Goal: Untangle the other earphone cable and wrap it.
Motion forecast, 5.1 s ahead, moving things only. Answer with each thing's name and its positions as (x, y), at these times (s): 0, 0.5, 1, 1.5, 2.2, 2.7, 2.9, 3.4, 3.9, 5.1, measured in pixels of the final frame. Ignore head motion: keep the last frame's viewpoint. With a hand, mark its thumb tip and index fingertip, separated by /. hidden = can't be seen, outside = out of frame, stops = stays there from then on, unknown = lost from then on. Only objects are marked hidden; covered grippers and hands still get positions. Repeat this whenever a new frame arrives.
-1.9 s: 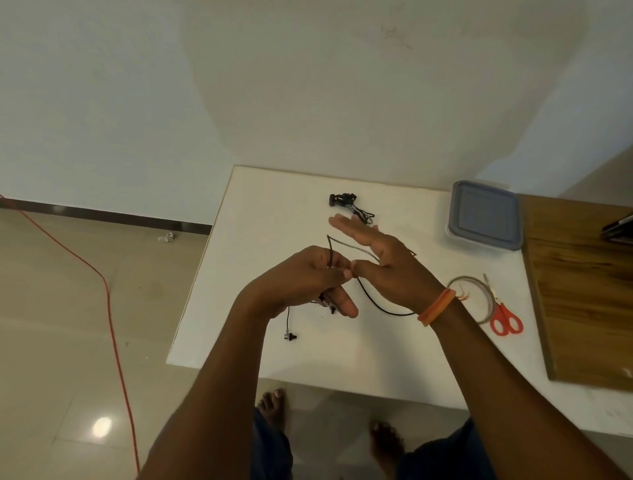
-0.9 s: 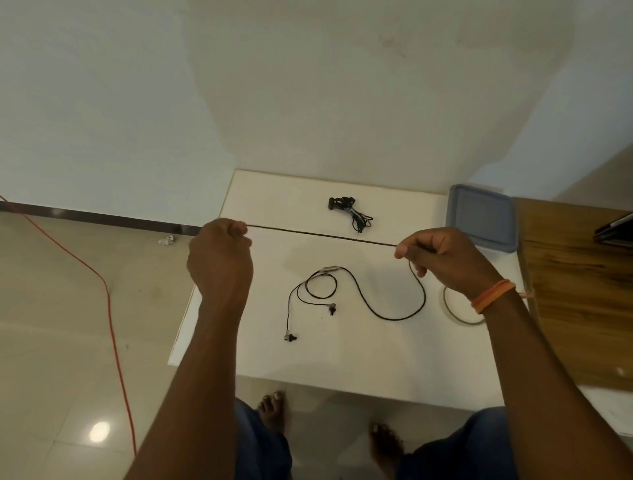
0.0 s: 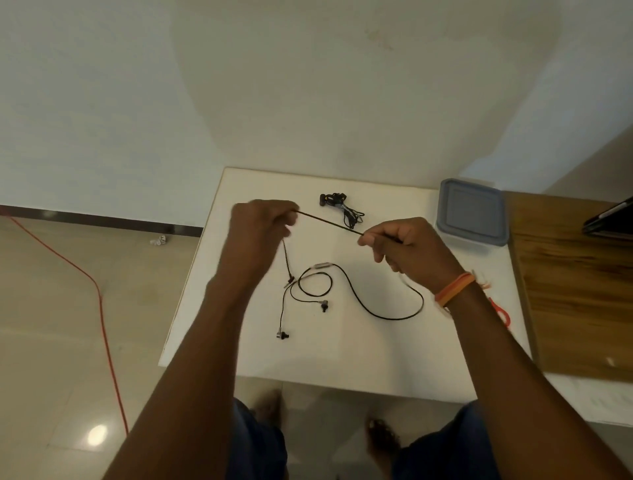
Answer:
black wired earphones: (334, 265) (337, 263) (355, 287) (349, 253) (374, 236) (361, 254) (361, 252) (357, 249) (381, 299) (372, 295)
left hand: (280, 222)/(295, 217) (311, 267)/(303, 210) (277, 185)/(288, 186) (358, 266)/(335, 182) (346, 232)/(352, 240) (329, 261)/(330, 273) (319, 262)/(323, 271) (318, 257)/(317, 265) (341, 246)/(339, 258) (318, 256)/(318, 281)
right hand: (367, 237)/(360, 242) (380, 229)/(376, 238) (408, 238)/(400, 246) (392, 241)/(390, 246) (395, 264)/(391, 225) (402, 251)/(399, 252) (408, 268)/(403, 246) (405, 242)/(395, 239) (349, 267)/(344, 225) (407, 231)/(397, 226)

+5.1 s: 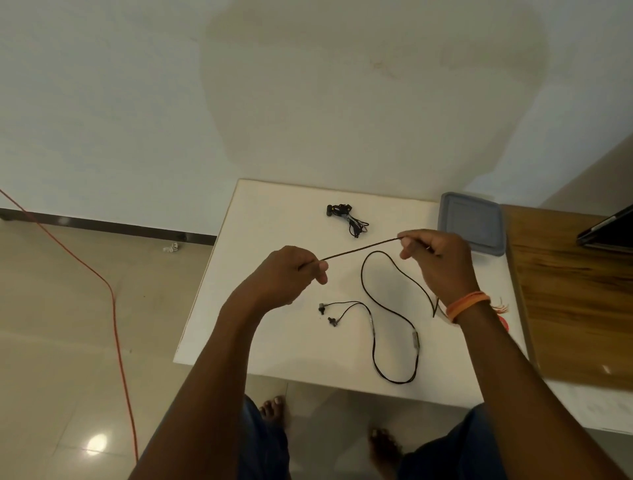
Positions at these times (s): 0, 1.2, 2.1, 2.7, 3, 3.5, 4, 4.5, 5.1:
black wired earphones: (374, 298) (367, 288) (370, 296) (359, 294) (366, 294) (382, 299) (354, 263) (363, 298) (348, 277)
left hand: (325, 261)/(324, 283) (353, 204)/(357, 169) (378, 217)/(383, 285) (339, 228)/(340, 183) (343, 232)/(359, 219) (388, 230)/(396, 294) (381, 232)/(409, 222) (333, 218)/(330, 197) (374, 216)/(401, 257)
right hand: (407, 239)/(398, 235) (345, 242)/(339, 255) (365, 238)/(372, 233) (338, 247)/(336, 260) (347, 261)/(350, 268) (372, 241)/(371, 234) (370, 240)/(362, 243) (341, 261)/(340, 270) (363, 245)/(368, 239)

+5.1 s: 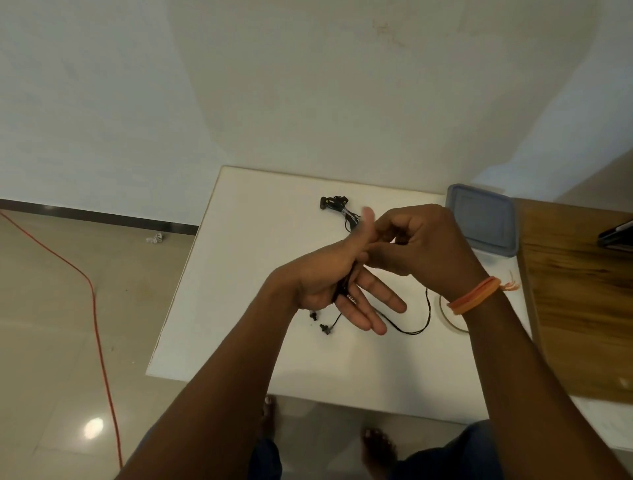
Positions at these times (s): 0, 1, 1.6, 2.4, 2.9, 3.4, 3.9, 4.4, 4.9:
black wired earphones: (343, 287) (320, 246) (356, 274) (326, 218) (320, 201) (349, 283) (330, 249) (332, 250) (333, 240)
left hand: (376, 217)/(405, 262) (319, 191)/(314, 169) (358, 211)/(386, 295) (316, 163)/(359, 154) (347, 191)/(359, 197) (385, 220)/(407, 309) (346, 183)/(393, 245) (340, 177)/(366, 232) (341, 179)/(337, 227)
right hand: (361, 250)/(367, 243) (332, 250)/(325, 260) (363, 234)/(357, 236) (345, 229)/(342, 249) (352, 260)/(350, 257) (368, 238)/(372, 231) (360, 230)/(342, 225) (356, 227)/(345, 207) (358, 226)/(345, 203)

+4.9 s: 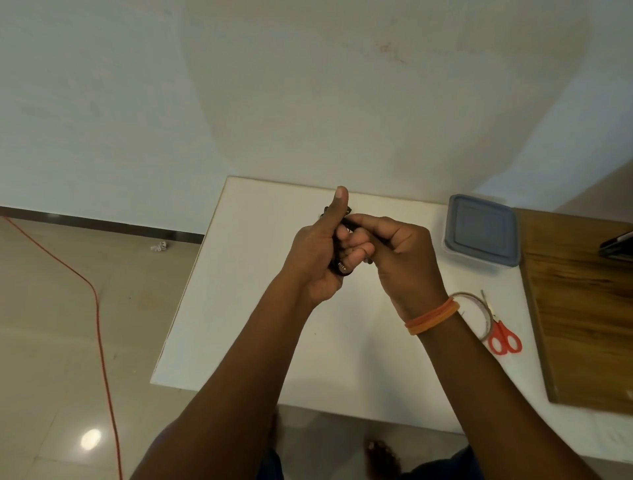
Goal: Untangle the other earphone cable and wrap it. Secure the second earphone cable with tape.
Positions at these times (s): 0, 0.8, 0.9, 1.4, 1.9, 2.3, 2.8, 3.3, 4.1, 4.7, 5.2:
black wired earphones: (337, 249) (326, 227) (328, 226) (341, 221) (340, 220) (374, 209) (358, 215) (346, 229) (472, 315) (440, 310) (438, 314)
clear tape roll: (469, 317) (469, 317) (469, 317) (469, 317) (469, 317) (469, 317) (469, 317) (469, 317) (469, 317) (442, 318) (440, 319)
red-handled scissors: (500, 330) (500, 330) (500, 330) (500, 330) (500, 330) (500, 330) (500, 330) (500, 330) (506, 329) (498, 345) (492, 355)
left hand: (345, 190)/(341, 237) (303, 193)/(330, 222) (304, 193)/(328, 226) (324, 191)/(350, 221) (332, 206)/(346, 218) (352, 209)/(359, 233) (361, 220)/(385, 222) (344, 226)/(366, 235) (483, 361)/(465, 333) (417, 334)/(425, 329) (417, 334)/(418, 330)
right hand: (362, 236)/(348, 213) (329, 239)/(322, 242) (329, 240)/(326, 226) (354, 241)/(356, 215) (349, 234)/(347, 205) (378, 226)/(377, 208) (370, 227)/(362, 222) (380, 264)/(396, 219) (490, 345)/(496, 331) (483, 324)/(480, 295) (474, 312)/(469, 299)

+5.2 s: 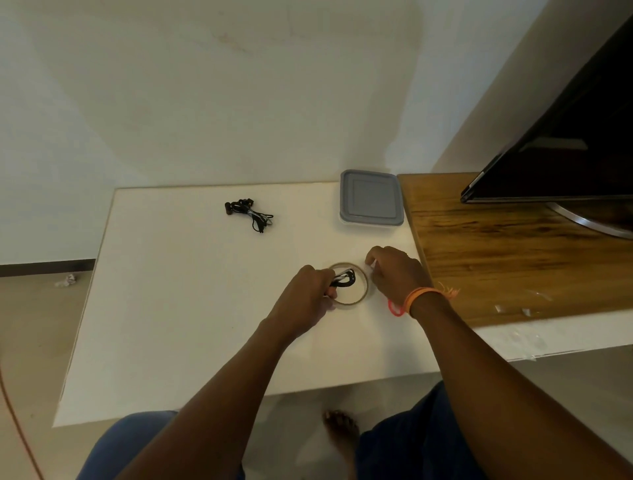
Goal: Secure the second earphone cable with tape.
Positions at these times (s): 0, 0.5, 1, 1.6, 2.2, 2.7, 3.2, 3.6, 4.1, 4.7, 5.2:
black wired earphones: (341, 280) (339, 282) (329, 287) (323, 290) (297, 269) (269, 312) (231, 256) (251, 270) (268, 280) (266, 224) (272, 223)
clear tape roll: (347, 284) (342, 284) (324, 280) (323, 284) (310, 290) (296, 279) (261, 283) (261, 307) (261, 315) (268, 314) (301, 284)
red-handled scissors: (394, 305) (376, 300) stops
left hand: (327, 303)/(327, 298) (320, 295)/(322, 297) (310, 288)/(311, 297) (299, 294)/(303, 298) (297, 286)/(290, 291) (301, 279)/(299, 297) (244, 288)/(234, 283) (246, 305)/(242, 292) (247, 300)/(252, 296) (282, 240)/(266, 257) (299, 233)/(287, 243)
right hand: (375, 271)/(370, 261) (368, 271)/(373, 268) (368, 278)/(356, 250) (350, 282)/(348, 279) (334, 283)/(332, 279) (308, 262)/(304, 263) (308, 288)/(309, 288) (329, 273)/(334, 266) (337, 267)/(342, 262) (311, 260)/(316, 253) (300, 249)/(304, 241)

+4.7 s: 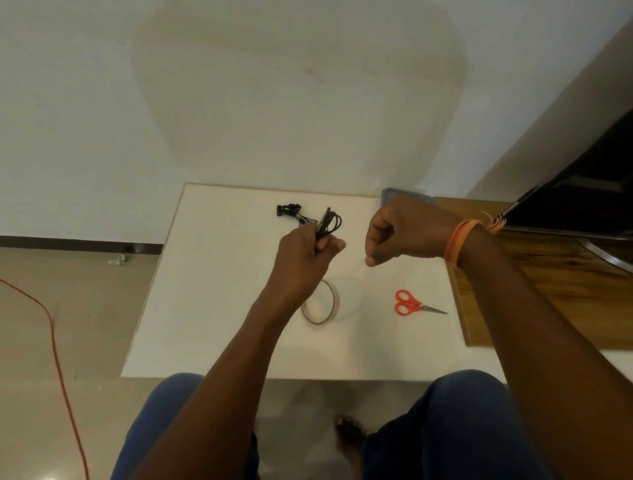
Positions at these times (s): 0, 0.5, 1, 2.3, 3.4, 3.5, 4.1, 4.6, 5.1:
black wired earphones: (326, 225) (336, 224) (335, 233) (332, 221) (328, 221) (328, 221) (341, 227) (313, 212) (318, 218)
clear tape roll: (319, 302) (352, 279) (330, 292) (344, 266) (338, 279) (338, 279) (342, 286) (360, 279) (360, 279)
red-handled scissors: (414, 306) (414, 306) (414, 306) (410, 291) (376, 289) (373, 291) (371, 291) (402, 290) (421, 290)
left hand: (339, 240)/(323, 253) (357, 235)/(347, 242) (361, 242)/(360, 244) (359, 232)/(356, 238) (354, 233)/(352, 235) (353, 233)/(351, 235) (365, 242)/(364, 242) (344, 222)/(343, 225) (347, 227)/(346, 229)
right hand: (364, 259)/(368, 253) (358, 248)/(362, 241) (364, 248)/(364, 240) (403, 299)/(421, 304) (365, 299)/(382, 298) (361, 305)/(380, 302) (365, 303)/(380, 302) (396, 303)/(416, 306) (414, 304)/(437, 295)

